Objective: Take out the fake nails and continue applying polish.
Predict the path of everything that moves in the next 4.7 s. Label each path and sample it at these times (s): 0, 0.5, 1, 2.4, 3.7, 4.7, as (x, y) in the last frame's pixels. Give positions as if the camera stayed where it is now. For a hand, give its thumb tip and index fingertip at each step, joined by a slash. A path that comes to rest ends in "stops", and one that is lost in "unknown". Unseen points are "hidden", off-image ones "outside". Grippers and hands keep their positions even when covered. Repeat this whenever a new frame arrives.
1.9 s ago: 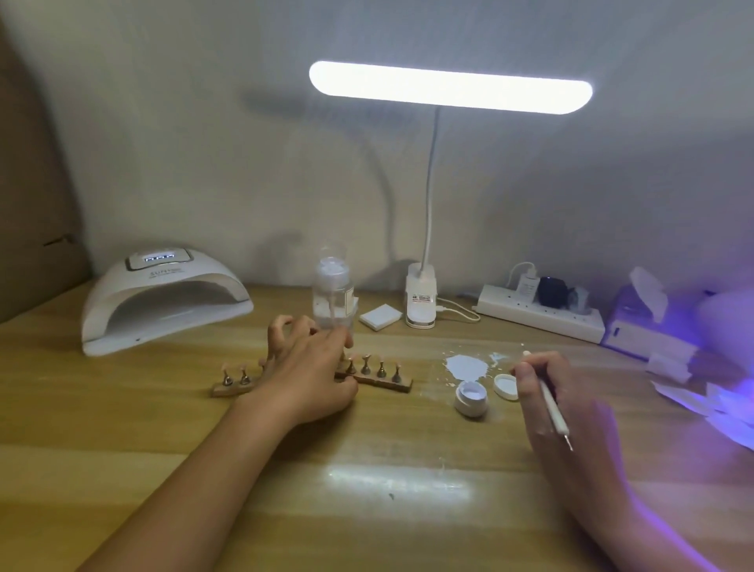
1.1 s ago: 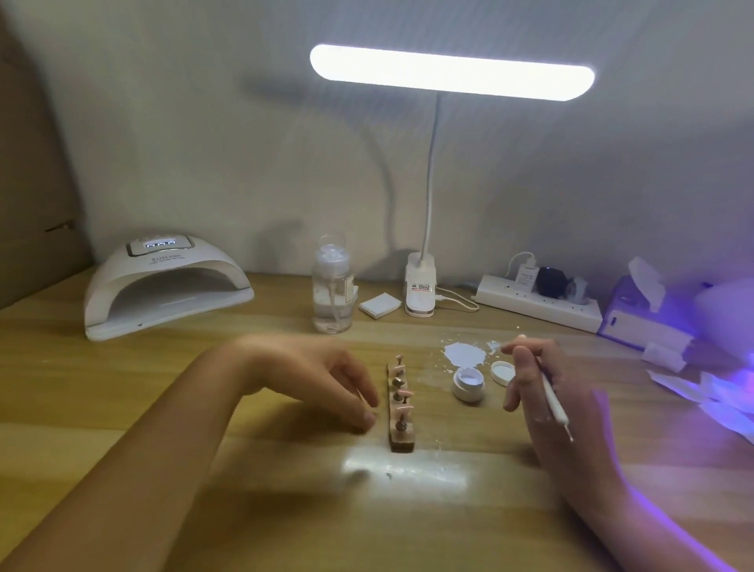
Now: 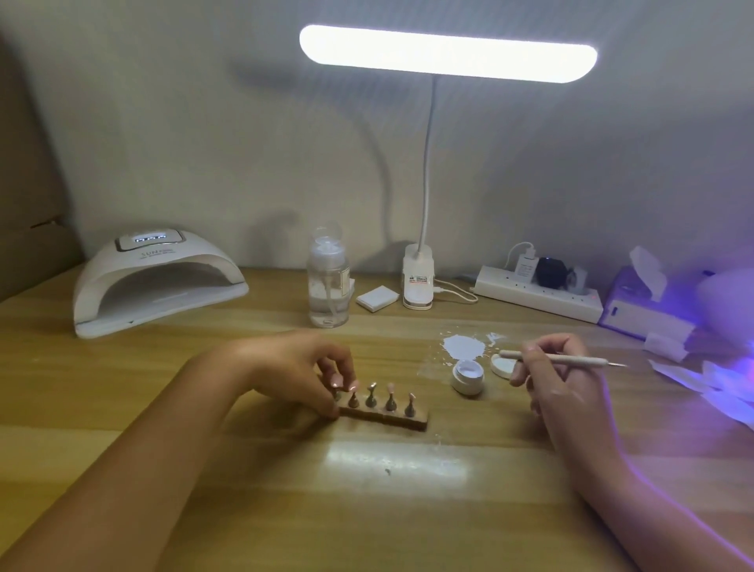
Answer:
white dotting tool: (561, 360) (523, 356) (519, 358) (541, 383) (524, 395) (520, 397)
wooden nail holder strip: (381, 414) (389, 388) (389, 376) (380, 369) stops
pink fake nail on metal stand: (336, 386) (351, 364) (353, 362) (441, 402) stops
pink fake nail on metal stand: (353, 394) (367, 367) (370, 362) stops
left hand: (344, 411)/(358, 386) (360, 384)/(351, 365) (359, 365)/(357, 362) (451, 401)/(446, 403) (442, 405)/(445, 404) (445, 406)/(442, 405)
right hand: (524, 344)/(526, 356) (490, 351)/(497, 364) (487, 353)/(493, 367) (473, 359)/(489, 373) (457, 376)/(487, 393) (457, 386)/(479, 398)

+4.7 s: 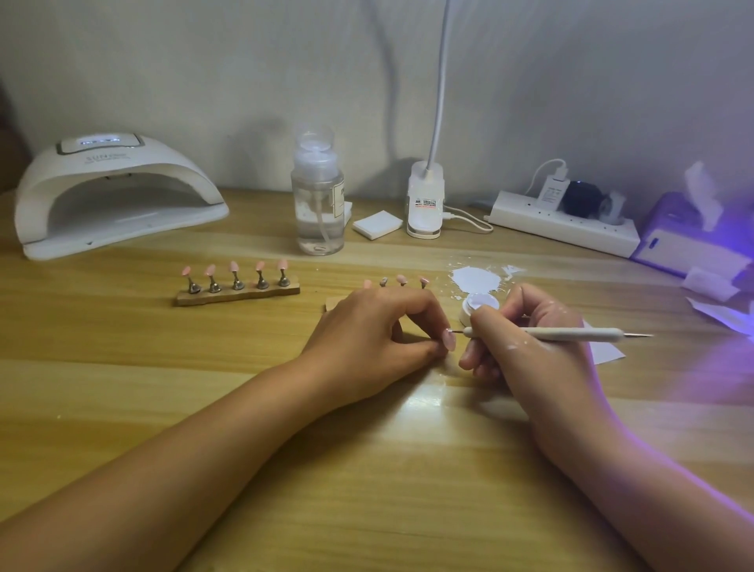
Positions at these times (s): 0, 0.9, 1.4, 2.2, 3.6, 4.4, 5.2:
white dotting tool: (550, 335) (550, 333) (593, 332) (545, 295) (549, 337) stops
right hand: (470, 321)/(498, 334) (469, 316)/(500, 331) (510, 273)/(532, 297) (506, 276)/(493, 302) (476, 315)/(499, 331) stops

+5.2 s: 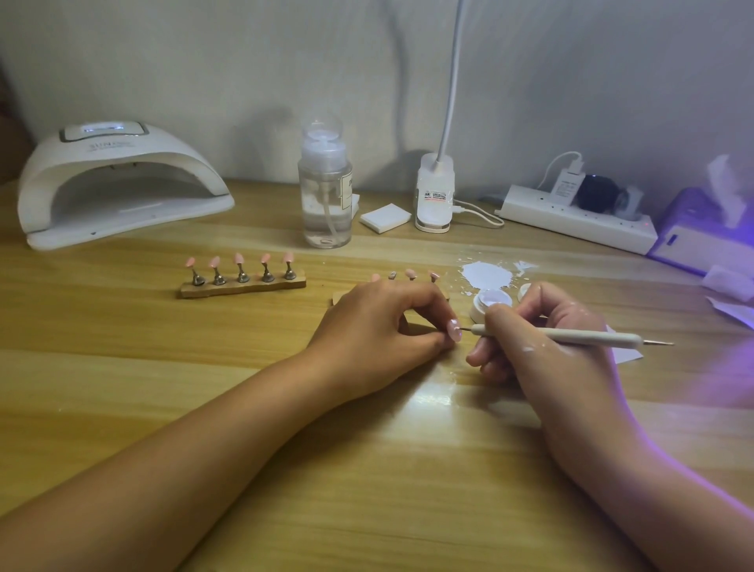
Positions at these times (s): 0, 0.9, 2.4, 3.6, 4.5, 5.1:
white dotting tool: (563, 337) (604, 339) (565, 338) stops
right hand: (485, 310)/(508, 330) (511, 288)/(548, 321) (479, 318)/(516, 336) (481, 314)/(509, 336) stops

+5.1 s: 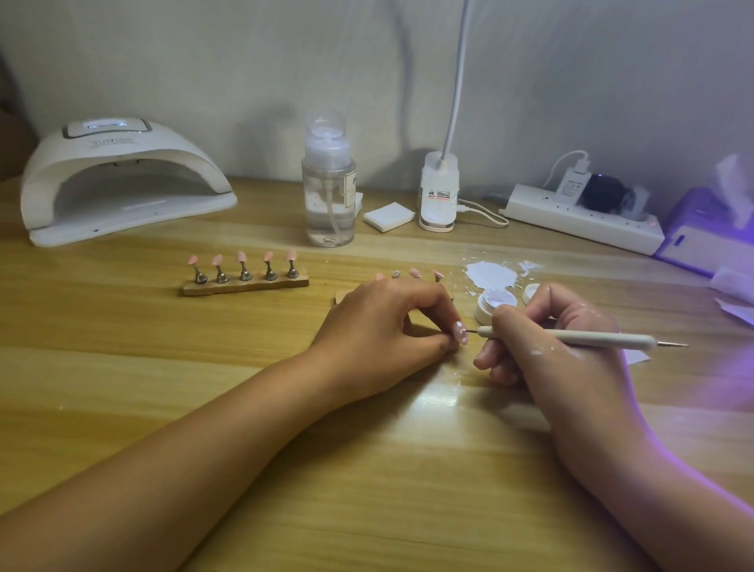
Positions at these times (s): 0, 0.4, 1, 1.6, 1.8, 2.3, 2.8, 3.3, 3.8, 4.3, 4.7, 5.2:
white dotting tool: (573, 339) (574, 338) (581, 339) (573, 339) (573, 339) (576, 338) (586, 336) (596, 337) (574, 338) (573, 339) (572, 338) (582, 338)
right hand: (487, 314)/(515, 334) (490, 313)/(516, 334) (493, 319)/(517, 343) (488, 319)/(516, 340) (488, 321)/(516, 343) (490, 317)/(514, 340) (500, 309)/(527, 331) (516, 313)/(533, 337) (488, 321)/(521, 345) (489, 324)/(519, 343) (484, 323)/(515, 344) (494, 313)/(525, 342)

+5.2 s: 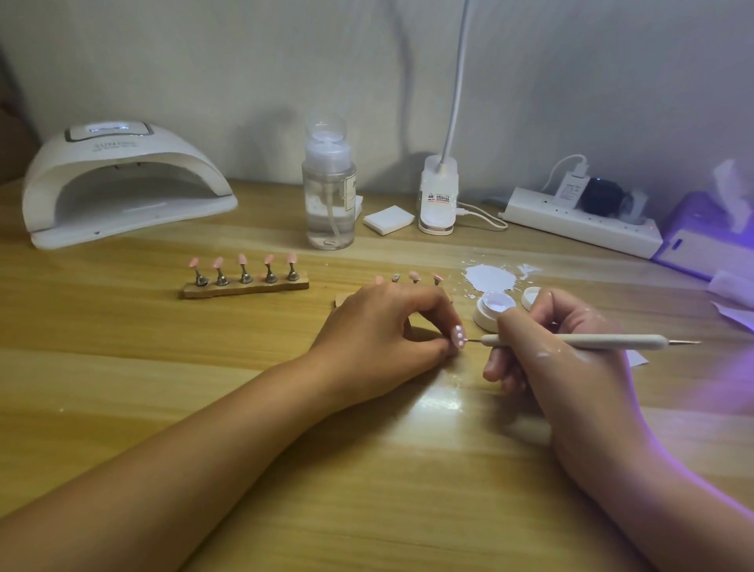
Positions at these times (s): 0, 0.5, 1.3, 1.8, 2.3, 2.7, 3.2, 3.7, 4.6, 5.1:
white dotting tool: (580, 341) (603, 339) (575, 342) (573, 341) (576, 341) (608, 340) (579, 342) (575, 341) (603, 341) (601, 340)
pink fake nail on metal stand: (458, 337) (459, 339) (463, 341) (461, 341) (462, 341) (460, 338) (460, 336) (458, 335) (348, 276) (350, 284)
left hand: (457, 341)/(465, 340) (460, 343)/(467, 340) (461, 345)/(469, 342) (459, 345)/(467, 343) (459, 345)/(466, 343) (457, 342)/(464, 340) (459, 340)/(466, 337) (459, 342)/(465, 337) (355, 282)/(351, 279) (357, 294)/(355, 287)
right hand: (493, 316)/(524, 345) (519, 309)/(550, 337) (491, 320)/(523, 345) (489, 324)/(520, 345) (491, 313)/(520, 340) (520, 312)/(556, 338) (495, 315)/(531, 347) (491, 317)/(523, 345) (522, 310)/(548, 333) (517, 310)/(540, 341)

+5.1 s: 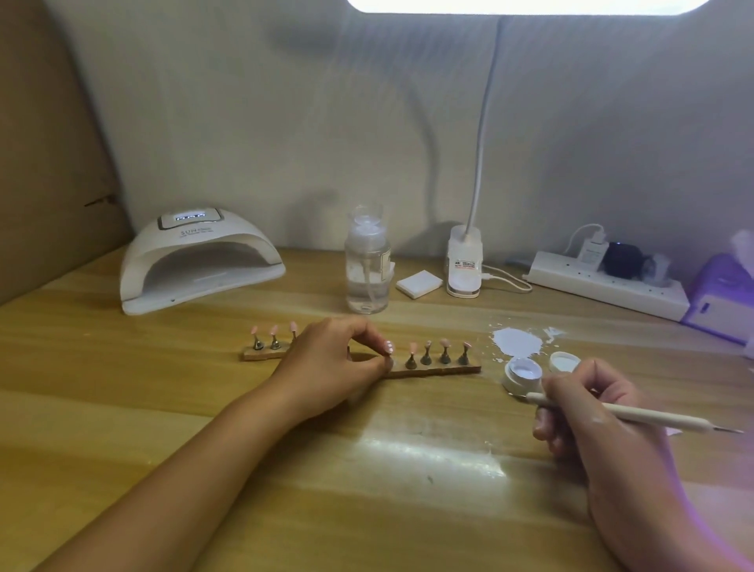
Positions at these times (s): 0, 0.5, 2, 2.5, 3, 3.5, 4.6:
white dotting tool: (622, 413) (628, 413) (616, 384) (607, 393) (593, 376) (599, 407) (593, 412)
pink fake nail on metal stand: (411, 354) (412, 354) (493, 406) (493, 401) (491, 402) stops
left hand: (393, 358)/(391, 353) (417, 362)/(407, 338) (487, 413)/(495, 411) (491, 410)/(497, 407) (491, 411)/(496, 408) (484, 410)/(490, 410) (483, 411)/(497, 412)
right hand: (542, 379)/(564, 413) (548, 353)/(573, 407) (568, 337)/(575, 348) (546, 350)/(563, 371) (548, 349)/(550, 367) (519, 362)/(538, 379) (518, 389)/(543, 404)

